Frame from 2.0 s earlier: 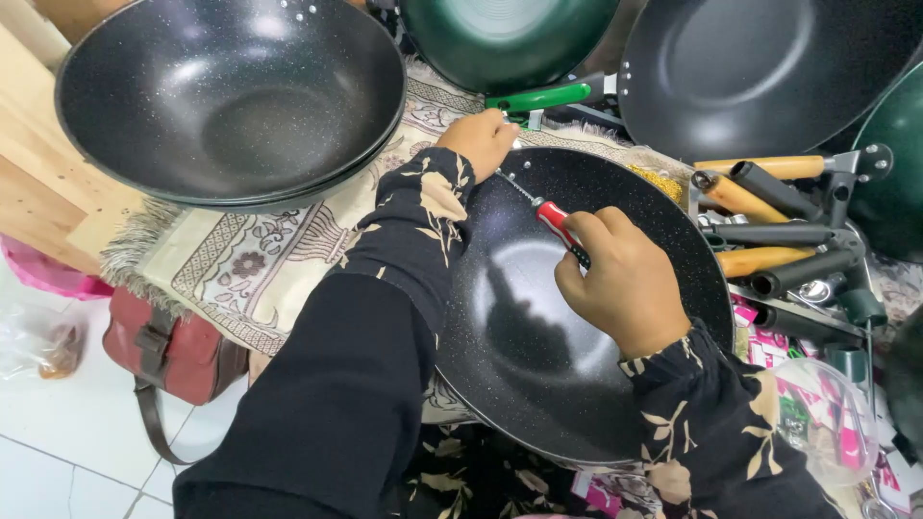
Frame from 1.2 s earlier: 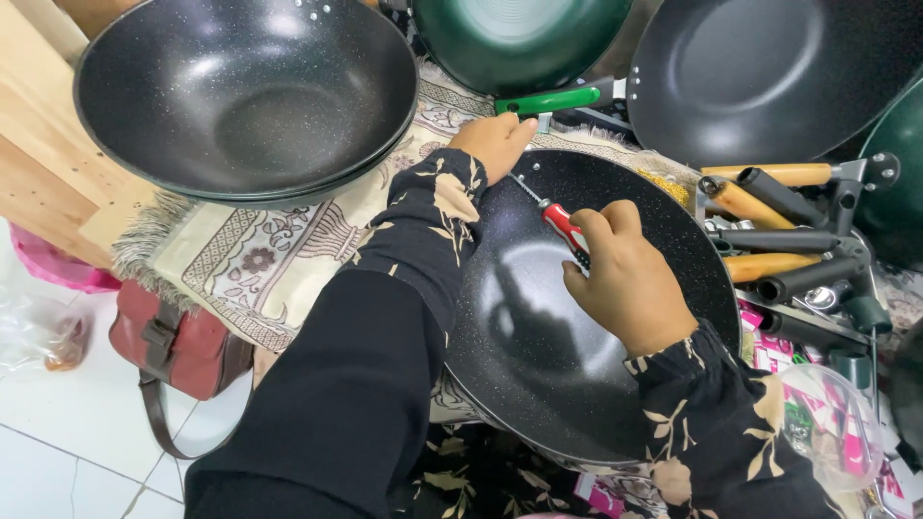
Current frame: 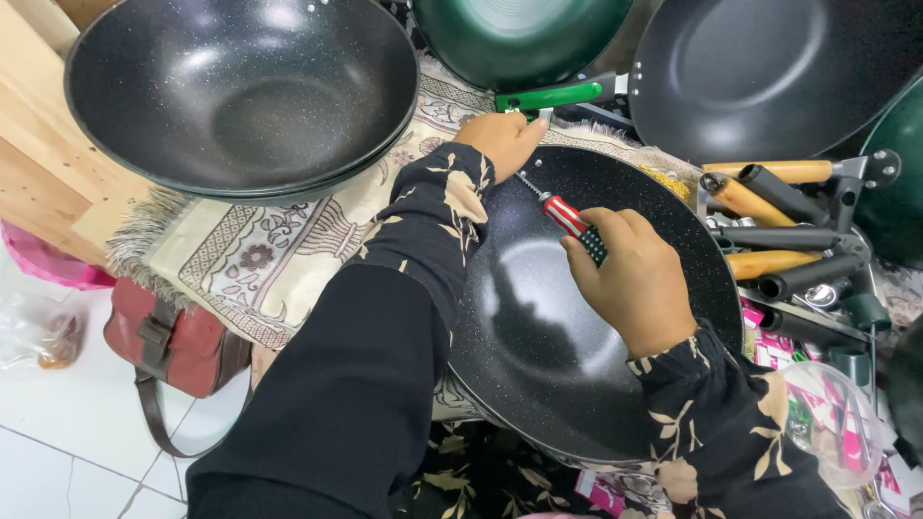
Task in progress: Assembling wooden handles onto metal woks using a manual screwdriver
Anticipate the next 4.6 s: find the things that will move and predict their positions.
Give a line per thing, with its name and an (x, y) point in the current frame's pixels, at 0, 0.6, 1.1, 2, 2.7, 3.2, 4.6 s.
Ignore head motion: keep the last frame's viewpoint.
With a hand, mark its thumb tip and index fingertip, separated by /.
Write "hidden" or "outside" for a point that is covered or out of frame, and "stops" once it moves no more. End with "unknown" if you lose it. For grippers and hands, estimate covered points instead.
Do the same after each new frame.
flag-patterned screwdriver: (568, 219) (586, 214) (580, 215) (576, 216) (574, 217) (574, 217) (588, 207)
left hand: (542, 121)/(522, 145) (546, 128)/(524, 150) (553, 133)/(530, 149) (557, 135)/(535, 148) (557, 135)/(535, 147) (558, 137)/(536, 146) (561, 132)/(547, 142)
right hand: (577, 236)/(586, 214) (601, 233)/(609, 213) (595, 237)/(601, 217) (590, 239)/(596, 216) (600, 254)/(597, 230) (588, 245)/(598, 220) (605, 239)/(607, 212)

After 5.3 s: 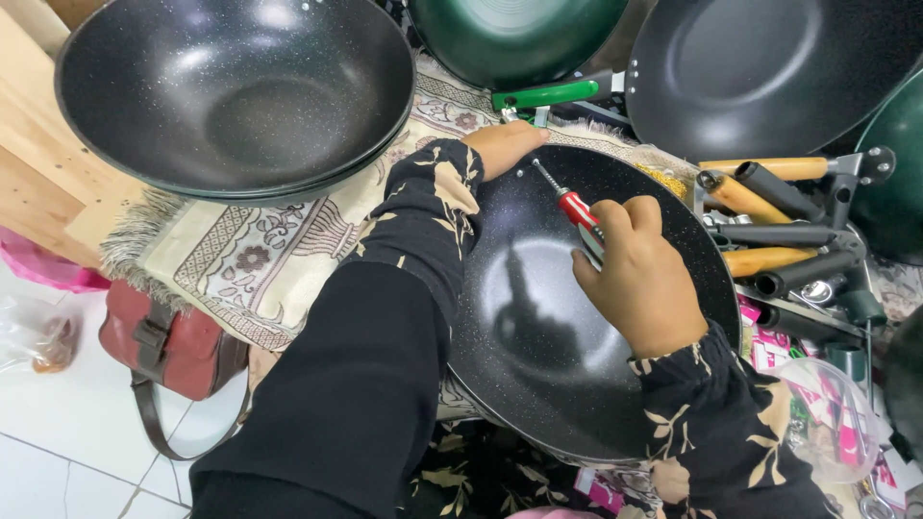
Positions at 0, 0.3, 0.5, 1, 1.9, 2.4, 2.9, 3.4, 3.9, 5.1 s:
flag-patterned screwdriver: (578, 211) (579, 211) (579, 207) (583, 208) (579, 205) (583, 210) (579, 207) (584, 206) (679, 217) (825, 295)
left hand: (561, 128)/(548, 136) (556, 130)/(544, 137) (556, 133)/(543, 138) (557, 132)/(543, 138) (537, 140)/(539, 138) (537, 145)/(541, 144) (542, 137)/(540, 137) (538, 138)/(540, 139) (534, 171)/(520, 144) (598, 473)/(617, 459)
right hand: (585, 252)/(601, 212) (597, 249)/(594, 224) (592, 243)/(596, 218) (589, 230)/(607, 212) (590, 237)/(602, 214) (592, 229)/(608, 213) (596, 243)/(601, 217) (589, 236)/(602, 213) (688, 252)/(698, 220) (808, 306)/(832, 284)

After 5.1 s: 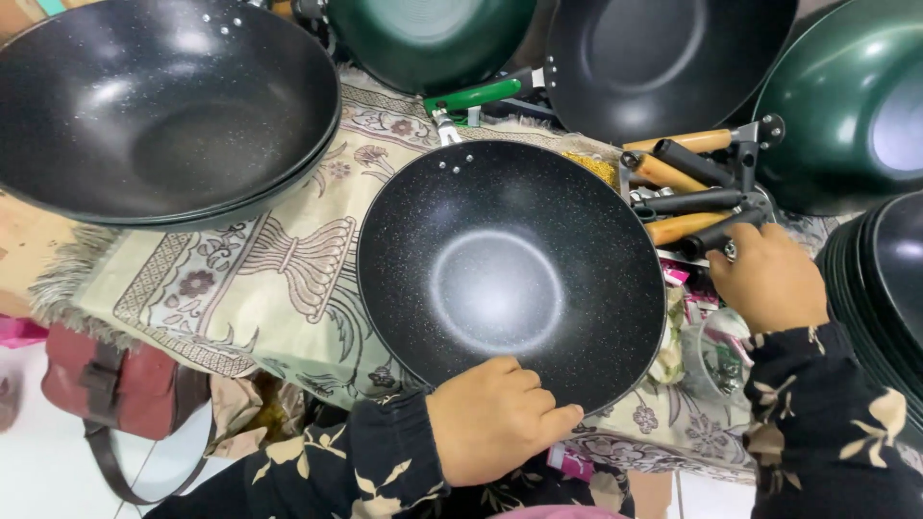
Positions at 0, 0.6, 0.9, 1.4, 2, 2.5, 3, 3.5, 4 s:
black speckled wok: (511, 281) (491, 255) (494, 236) (489, 229) (484, 213) (477, 199) (476, 202) (461, 212) (466, 215)
flag-patterned screwdriver: (731, 249) (754, 255) stops
left hand: (552, 425)/(567, 410) (369, 360)/(402, 339) (443, 372)/(450, 336) (404, 338)/(424, 327) (402, 305)/(401, 297) (445, 317)/(460, 304) (636, 350)/(646, 348) (605, 275)/(619, 277) (611, 269)/(626, 256)
right hand: (718, 260)/(736, 239) (602, 362)/(596, 334) (520, 375)/(535, 349) (544, 350)/(542, 328) (534, 327)/(535, 304) (485, 310)/(487, 293) (648, 323)/(656, 316) (651, 288)/(662, 263) (624, 290)/(634, 264)

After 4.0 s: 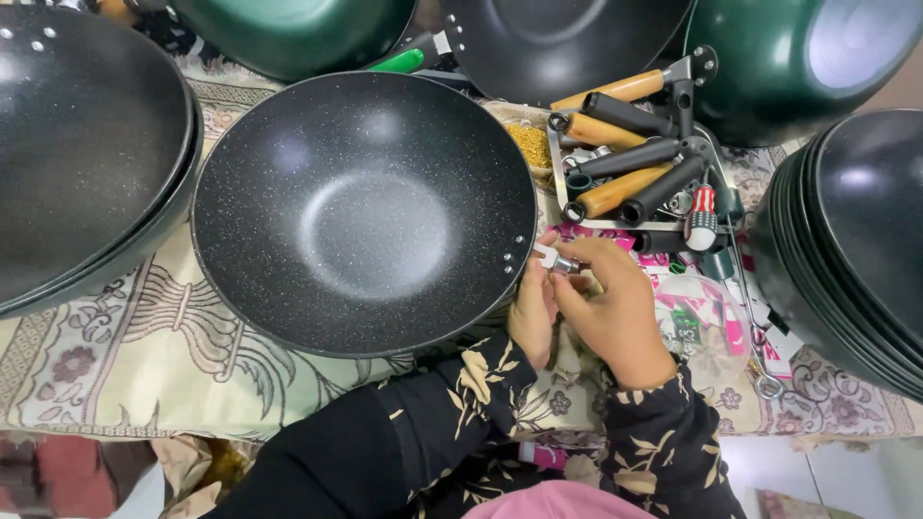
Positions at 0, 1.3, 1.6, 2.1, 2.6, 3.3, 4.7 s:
black speckled wok: (363, 215) (355, 210) (352, 209) stops
black wok handle: (663, 189) (663, 189) (663, 189) (649, 195) (718, 273) (671, 318) (643, 300)
left hand: (537, 253)/(555, 231) (550, 269)/(568, 256) (549, 269)/(570, 259) (547, 266)/(570, 256) (545, 265)/(567, 258) (546, 260)/(569, 252) (552, 261)/(568, 246)
right hand: (554, 275)/(559, 246) (685, 256)/(691, 226) (675, 227)/(667, 194) (655, 211)/(652, 189) (758, 313)/(819, 291) (729, 358)/(750, 327) (703, 332)/(713, 300)

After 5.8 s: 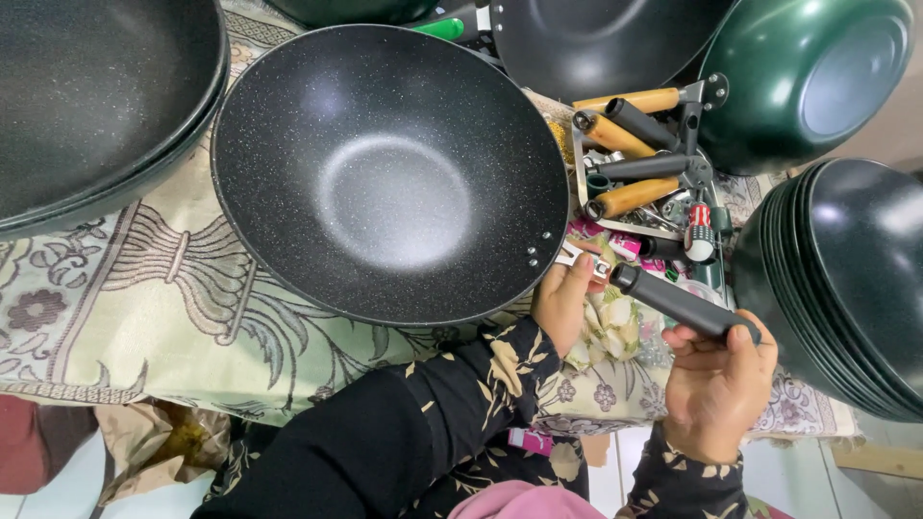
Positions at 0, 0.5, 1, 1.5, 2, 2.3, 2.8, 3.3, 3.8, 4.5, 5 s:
black wok handle: (684, 304) (683, 308) (686, 313) (682, 304) (677, 300) (669, 304) (667, 301) (664, 307) (660, 309) (682, 317) (699, 324)
right hand: (739, 336)/(747, 316) (742, 333)/(746, 324) (741, 342)/(752, 339) (747, 331)/(736, 326) (713, 326)/(733, 307) (677, 339)/(693, 299) (686, 329)/(679, 299) (689, 339)/(685, 312) (685, 340)/(676, 315) (687, 357)/(700, 319) (707, 360)/(708, 317)

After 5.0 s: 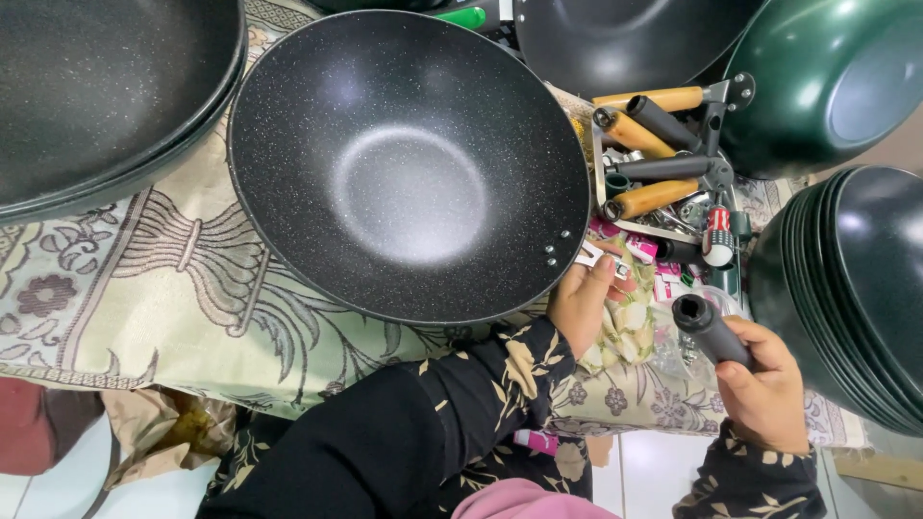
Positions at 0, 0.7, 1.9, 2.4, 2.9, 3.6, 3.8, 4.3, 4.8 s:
black speckled wok: (408, 167) (411, 168) (410, 169) (409, 171) (427, 176) (428, 179) (419, 178) (431, 178) (472, 184)
black wok handle: (714, 333) (688, 321) (687, 299) (686, 270) (709, 273) (718, 265) (711, 268) (711, 269) (704, 280)
left hand: (603, 262)/(617, 263) (608, 262)/(620, 254) (606, 266)/(616, 274) (632, 302)/(632, 291) (718, 278)/(757, 265) (738, 269)/(760, 257) (726, 271)/(750, 258) (722, 276)/(733, 257) (716, 295)/(727, 258)
right hand: (721, 370)/(723, 327) (695, 359)/(719, 319) (692, 333)/(704, 287) (700, 299)/(736, 263) (711, 297)/(758, 252) (859, 299)/(882, 281) (831, 301)/(843, 287) (851, 283)/(855, 270) (830, 252)/(820, 239)

